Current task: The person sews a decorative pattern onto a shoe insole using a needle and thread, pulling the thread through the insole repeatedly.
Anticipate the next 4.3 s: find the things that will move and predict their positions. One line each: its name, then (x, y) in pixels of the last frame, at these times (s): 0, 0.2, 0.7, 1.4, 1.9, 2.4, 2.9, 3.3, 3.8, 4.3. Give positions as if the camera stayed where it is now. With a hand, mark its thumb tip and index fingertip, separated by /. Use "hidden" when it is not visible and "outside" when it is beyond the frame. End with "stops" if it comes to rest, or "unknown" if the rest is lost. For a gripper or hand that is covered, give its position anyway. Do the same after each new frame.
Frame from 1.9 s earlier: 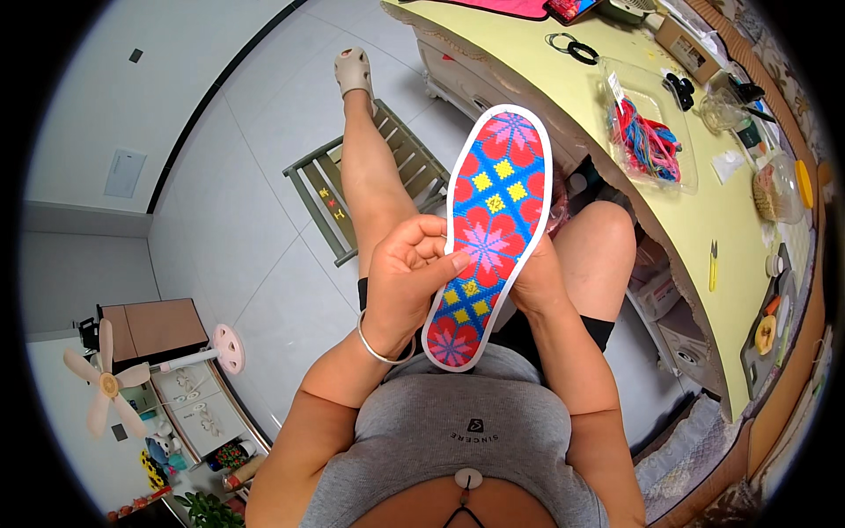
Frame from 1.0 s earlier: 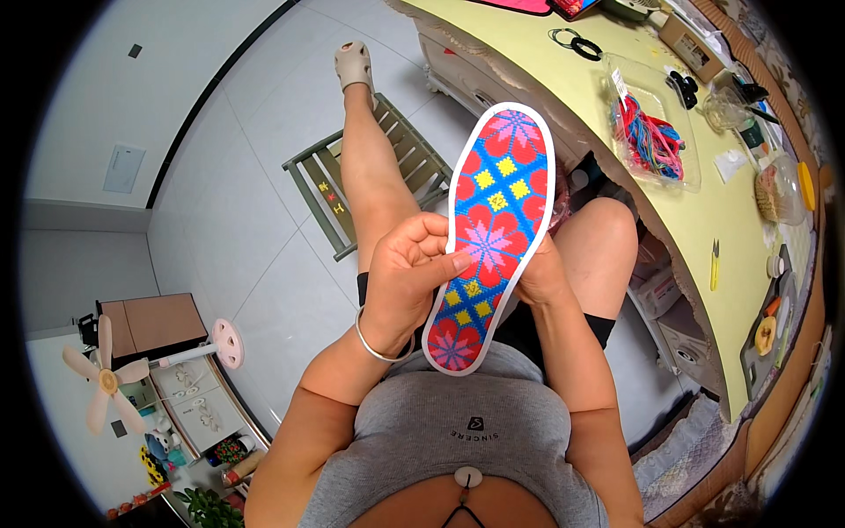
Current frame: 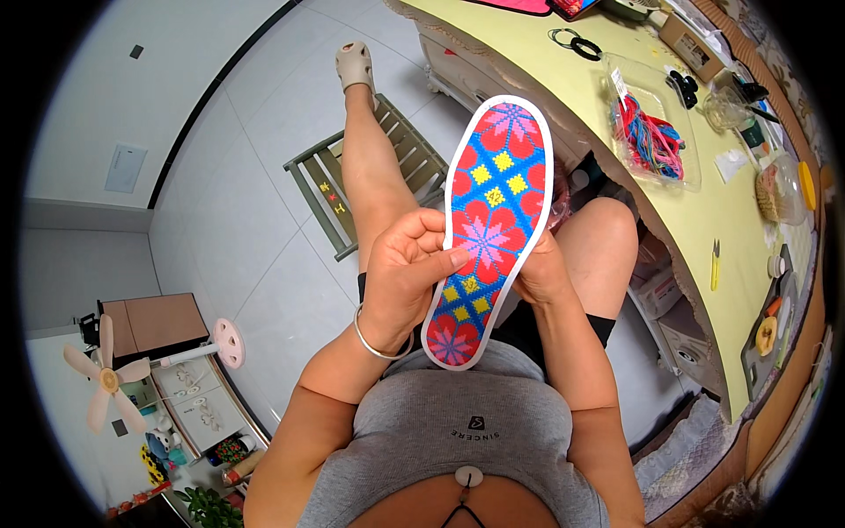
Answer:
colorful floral shoe insole: (487, 231) (487, 227) (484, 221) (412, 220) (412, 221) (416, 221) (488, 233) (477, 220) (427, 203) (460, 215)
sewing needle with blue thread: hidden hidden hidden (437, 239) (438, 239) (442, 241) (456, 239) (466, 238) (694, 221) (473, 232)
left hand: (462, 252)/(464, 226) (464, 249)/(464, 223) (463, 244)/(458, 222) (399, 210)/(452, 216) (400, 214)/(453, 220) (417, 223)/(457, 219) (464, 248)/(462, 232) (460, 246)/(455, 231) (418, 225)/(409, 213) (442, 241)/(437, 224)
right hand: (493, 244)/(485, 214) (496, 245)/(488, 216) (491, 245)/(485, 220) (471, 256)/(465, 250) (469, 254)/(465, 249) (470, 252)/(469, 241) (481, 244)/(479, 218) (490, 243)/(491, 237) (741, 239)/(737, 226) (488, 241)/(488, 234)

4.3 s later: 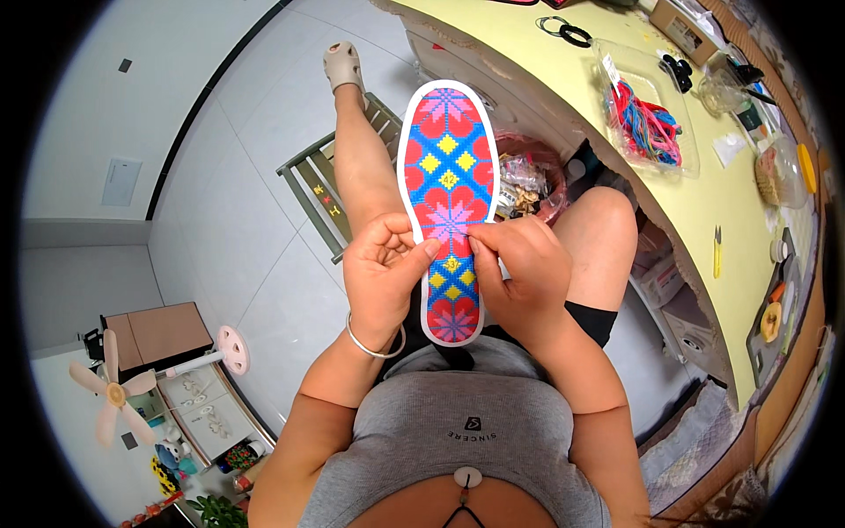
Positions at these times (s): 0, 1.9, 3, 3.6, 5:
colorful floral shoe insole: (450, 214) (456, 213) (455, 212) (473, 212) (474, 211)
left hand: (434, 242)/(427, 224) (440, 244)/(433, 225) (442, 250)/(433, 230) (449, 249)/(437, 241) (448, 236)/(441, 220)
right hand: (480, 239)/(480, 233) (477, 247)/(479, 241) (474, 251)/(476, 244) (467, 252)/(474, 241) (615, 187)/(609, 183)

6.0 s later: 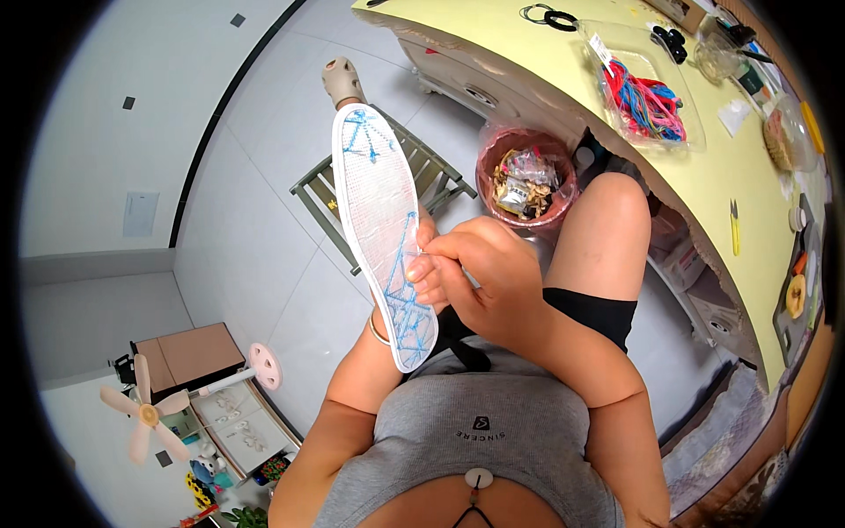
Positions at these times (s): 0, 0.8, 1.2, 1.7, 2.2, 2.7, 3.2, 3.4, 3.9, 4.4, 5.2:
colorful floral shoe insole: (384, 238) (459, 225) (480, 229) (455, 223) (412, 218) (445, 222) (446, 222) (450, 217) (443, 215) (471, 222) (466, 219)
sewing needle with blue thread: (417, 253) hidden hidden (514, 222) (672, 207) (455, 242) (452, 243) (472, 231) (523, 200) hidden hidden
left hand: (388, 220)/(420, 232) (439, 249)/(439, 227) (454, 257)/(452, 240) (448, 249)/(439, 232) (416, 240)/(406, 226) (433, 255)/(425, 238) (434, 257)/(424, 239) (440, 260)/(427, 246) (426, 251)/(418, 227) (440, 255)/(437, 231) (442, 246)/(436, 230)
right hand: (440, 260)/(439, 247) (470, 245)/(469, 235) (479, 242)/(473, 218) (513, 217)/(515, 207) (727, 208)/(716, 218) (473, 251)/(469, 243) (468, 260)/(463, 250) (464, 265)/(459, 252) (509, 213)/(513, 207) (555, 186)/(543, 174) (508, 214)/(501, 206)

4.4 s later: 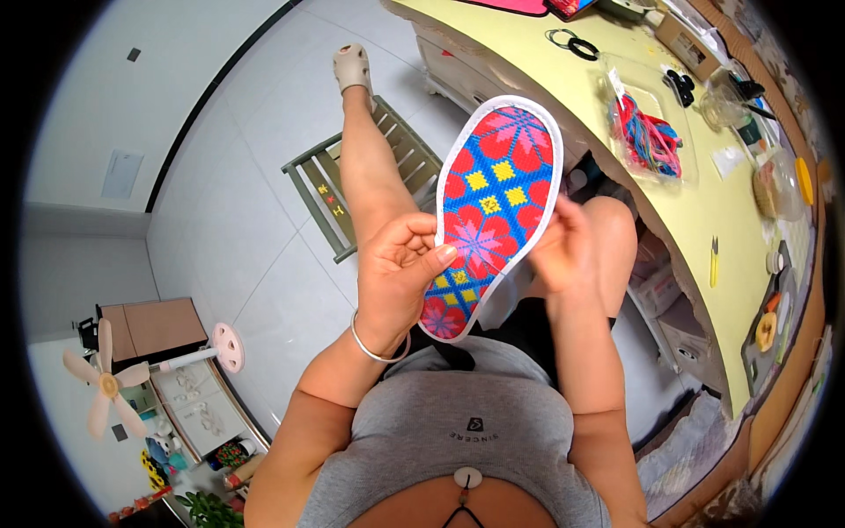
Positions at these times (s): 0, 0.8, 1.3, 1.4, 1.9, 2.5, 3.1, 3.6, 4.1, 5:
colorful floral shoe insole: (485, 222) (478, 219) (478, 223) (477, 222) (465, 223) (397, 222) (398, 222) (400, 222) (401, 224) (480, 232)
left hand: (451, 250)/(449, 225) (451, 241)/(448, 225) (451, 243)/(450, 224) (451, 243)/(449, 224) (442, 242)/(452, 226) (396, 228)/(428, 227) (397, 228)/(431, 228) (407, 232)/(432, 228) (407, 229)/(431, 231) (454, 252)/(454, 237)
right hand: (560, 201)/(550, 189) (514, 221)/(508, 212) (489, 238)/(482, 220) (488, 239)/(481, 220) (486, 246)/(484, 235) (460, 252)/(457, 248) (464, 252)/(461, 248) (463, 254)/(460, 253) (467, 257)/(462, 252) (477, 246)/(476, 221)

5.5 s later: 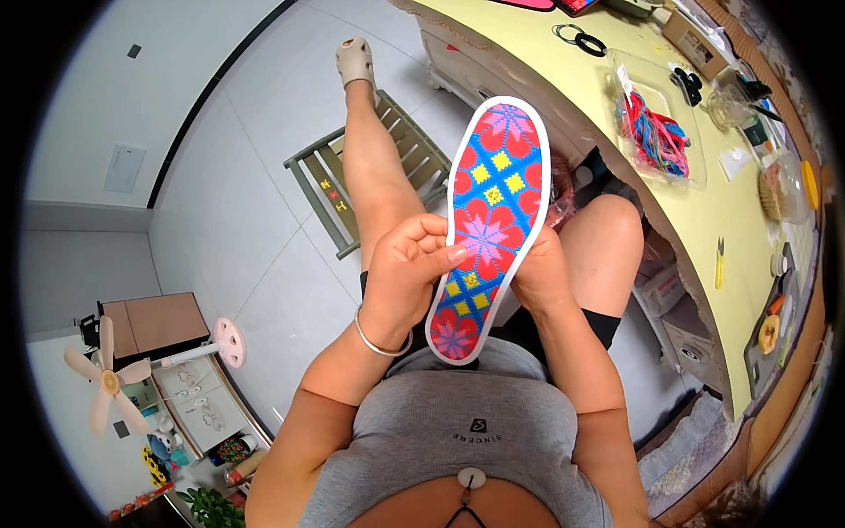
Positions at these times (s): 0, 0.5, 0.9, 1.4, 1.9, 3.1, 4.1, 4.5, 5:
colorful floral shoe insole: (488, 228) (420, 220) (403, 221) (401, 220) (403, 220) (473, 213) stops
sewing needle with blue thread: hidden (453, 241) (445, 242) (447, 240) (448, 241) (479, 246) (470, 240) stops
left hand: (459, 245)/(460, 231) (412, 216)/(452, 220) (407, 218)/(443, 225) (401, 217)/(439, 227) (405, 217)/(439, 227) (457, 244)/(455, 226) (452, 252)/(447, 228) stops
right hand: (481, 246)/(481, 224) (455, 249)/(471, 244) (466, 246)/(479, 242) (470, 247)/(481, 241) (470, 248)/(480, 244) (513, 256)/(521, 250) (482, 254)/(483, 242) stops

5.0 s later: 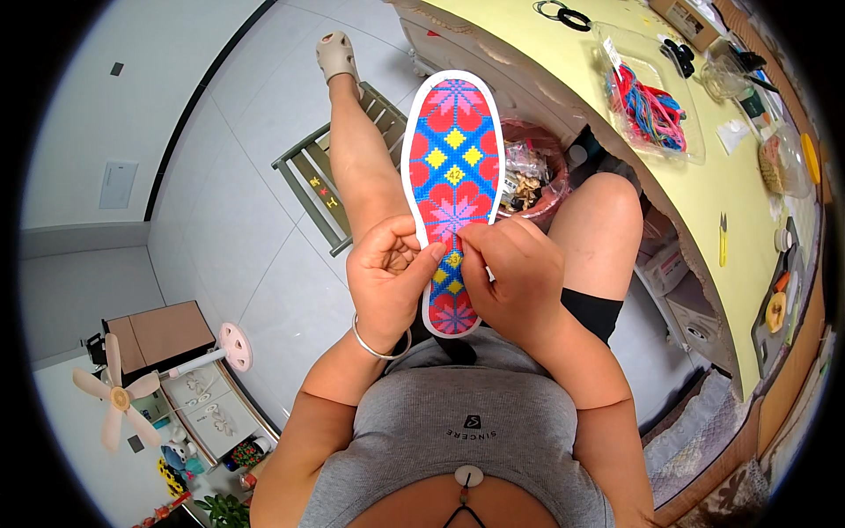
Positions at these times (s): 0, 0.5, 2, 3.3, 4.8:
colorful floral shoe insole: (454, 206) (454, 200) (475, 214) (379, 219) (487, 217)
sewing needle with blue thread: (457, 232) hidden (652, 186) (421, 238) hidden
left hand: (439, 245)/(432, 220) (439, 244)/(427, 226) (445, 243)/(441, 214) (386, 196)/(423, 218) (455, 243)/(452, 218)
right hand: (472, 249)/(471, 238) (465, 242)/(470, 241) (688, 179)/(684, 173) (443, 252)/(444, 237) (478, 231)/(479, 201)

